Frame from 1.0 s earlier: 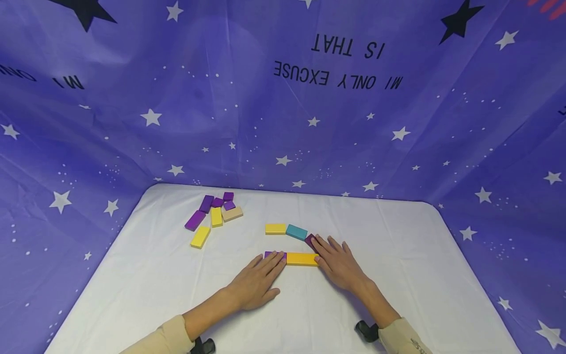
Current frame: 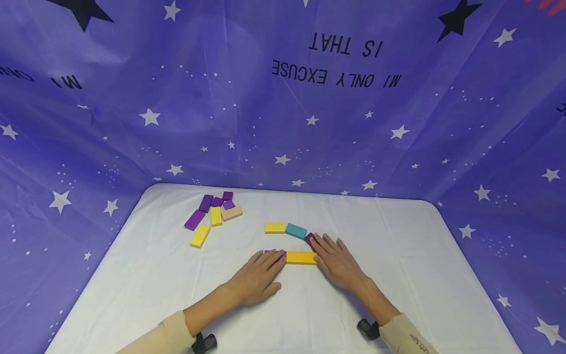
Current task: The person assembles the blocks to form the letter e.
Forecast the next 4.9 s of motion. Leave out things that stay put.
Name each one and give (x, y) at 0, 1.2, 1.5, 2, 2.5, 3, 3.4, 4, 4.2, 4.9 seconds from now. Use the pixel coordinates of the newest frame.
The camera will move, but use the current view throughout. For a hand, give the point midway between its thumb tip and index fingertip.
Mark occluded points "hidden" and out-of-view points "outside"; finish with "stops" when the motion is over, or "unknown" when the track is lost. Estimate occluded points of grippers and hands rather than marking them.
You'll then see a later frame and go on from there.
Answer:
yellow rectangular block: (200, 235) (202, 236) (216, 234) (246, 228) (253, 232) stops
left hand: (282, 273) (197, 237) (212, 235) (243, 230) (249, 233) (252, 234) (251, 234) (250, 231) (237, 223) (213, 216)

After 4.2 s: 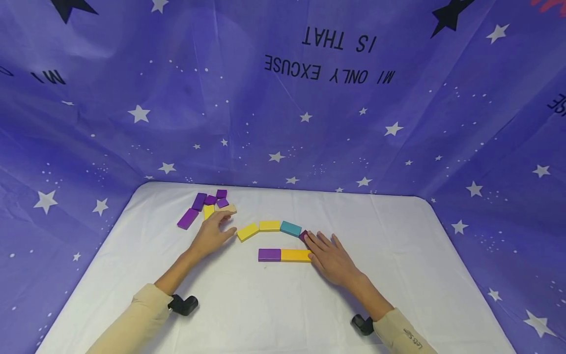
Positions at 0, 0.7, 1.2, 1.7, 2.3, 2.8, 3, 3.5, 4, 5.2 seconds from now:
yellow rectangular block: (209, 211) (210, 214) (212, 213) (225, 226) (242, 246) stops
left hand: (231, 222) (206, 215) (207, 215) (222, 228) (237, 248) (238, 253) (238, 254) (237, 254) (236, 253) (220, 223)

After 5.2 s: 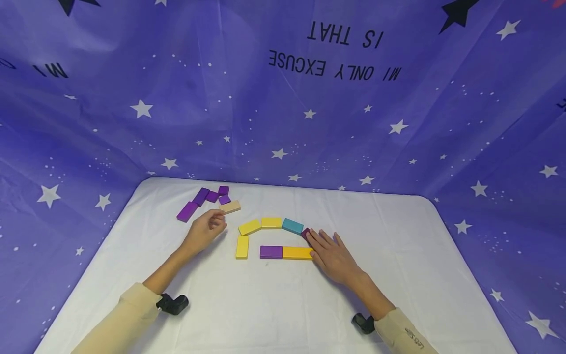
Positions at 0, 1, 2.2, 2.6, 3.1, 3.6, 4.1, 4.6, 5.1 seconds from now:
small purple square block: (225, 200) (225, 200) (225, 200) (225, 197) (222, 197) (219, 198) (225, 205) (245, 227) (254, 246)
left hand: (222, 220) (220, 200) (219, 197) (218, 197) (215, 197) (214, 200) (220, 207) (240, 231) (249, 248)

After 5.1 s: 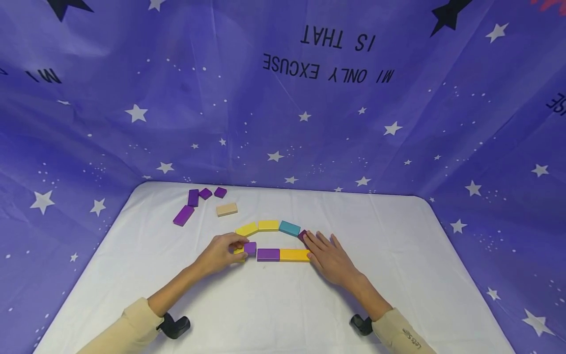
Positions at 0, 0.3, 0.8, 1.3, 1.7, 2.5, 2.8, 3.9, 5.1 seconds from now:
beige wooden block: (226, 209) (226, 209) (226, 209) (226, 209) (226, 209) (226, 209) (226, 209) (228, 214) (236, 239)
left hand: (245, 250) (246, 253) (247, 256) (248, 256) (247, 256) (245, 246) (235, 226) (228, 215) (233, 243)

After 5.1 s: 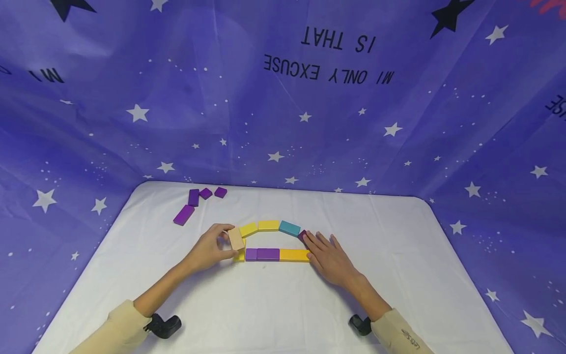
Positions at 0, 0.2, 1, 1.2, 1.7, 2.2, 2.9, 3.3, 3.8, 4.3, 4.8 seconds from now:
beige wooden block: (236, 239) (238, 250) (241, 273) stops
left hand: (234, 242) (236, 253) (238, 277) (239, 278) (239, 279) (239, 278) (239, 278) (240, 277) (228, 262) (187, 222) (179, 213)

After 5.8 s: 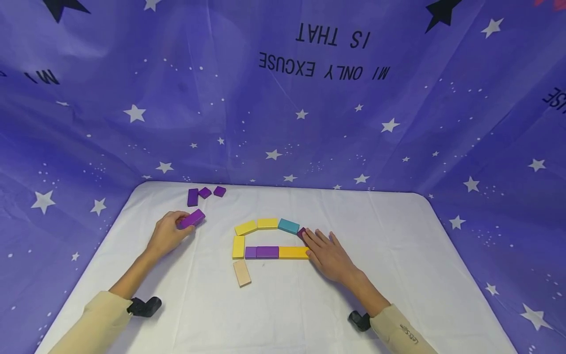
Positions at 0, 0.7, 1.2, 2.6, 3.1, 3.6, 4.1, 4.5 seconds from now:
long purple rectangular block: (191, 219) (236, 250) (255, 275) (261, 290) stops
left hand: (187, 222) (230, 251) (248, 275) (256, 292) (256, 292) (255, 293) (254, 294) (252, 283)

